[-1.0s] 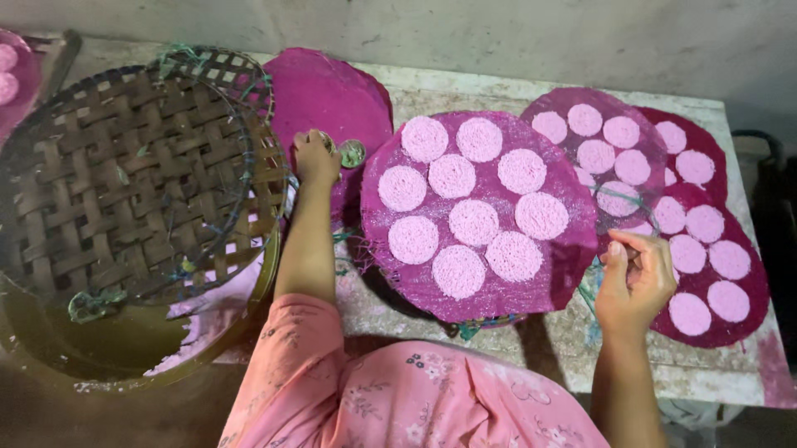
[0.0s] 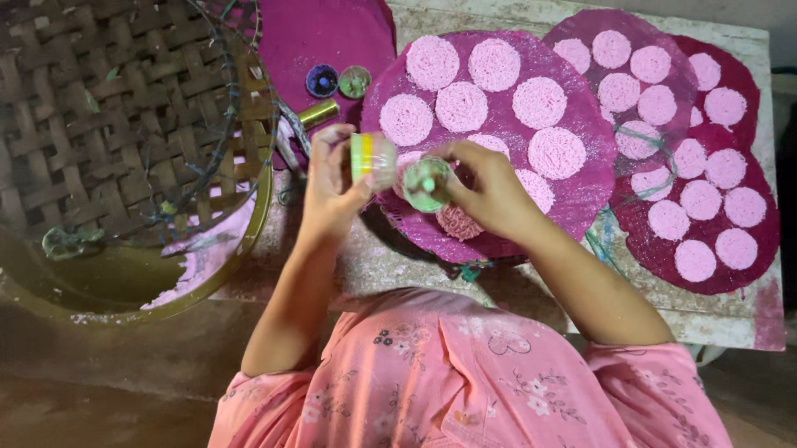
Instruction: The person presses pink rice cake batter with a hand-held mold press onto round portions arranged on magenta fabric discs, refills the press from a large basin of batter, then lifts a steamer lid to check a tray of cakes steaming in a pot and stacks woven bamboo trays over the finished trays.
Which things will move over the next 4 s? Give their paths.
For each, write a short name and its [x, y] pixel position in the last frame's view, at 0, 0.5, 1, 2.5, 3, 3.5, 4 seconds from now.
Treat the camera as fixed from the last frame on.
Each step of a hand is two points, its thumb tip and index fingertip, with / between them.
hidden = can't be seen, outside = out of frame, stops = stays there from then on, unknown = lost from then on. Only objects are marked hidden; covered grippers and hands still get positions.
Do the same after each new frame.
dark-rimmed woven bamboo tray: [106, 112] [106, 112] [106, 112] [104, 112] [91, 112] [390, 59] [478, 143]
green plastic mold: [427, 184] [421, 221] [421, 221] [421, 221] [421, 221] [421, 221] hidden
pale green fluted mold: [356, 159] [422, 166] [547, 129] [373, 91] [345, 86] hidden hidden
yellow plastic mold: [367, 159] [453, 142] [534, 125] [577, 199] [577, 199] [577, 199] hidden
translucent reddish mold cup: [384, 162] [388, 114] [391, 68] hidden hidden hidden hidden
left hand: [373, 178]/[350, 129] [429, 199]/[406, 103] [413, 96]/[371, 5] [76, 216]/outside [43, 230]/outside [243, 154]/[196, 110] [351, 176]/[331, 130]
right hand: [442, 185]/[429, 162] [456, 170]/[451, 147] [555, 124]/[558, 116] [390, 67]/[381, 52] [318, 49]/[314, 24] [572, 96]/[592, 45] [586, 213]/[616, 186]

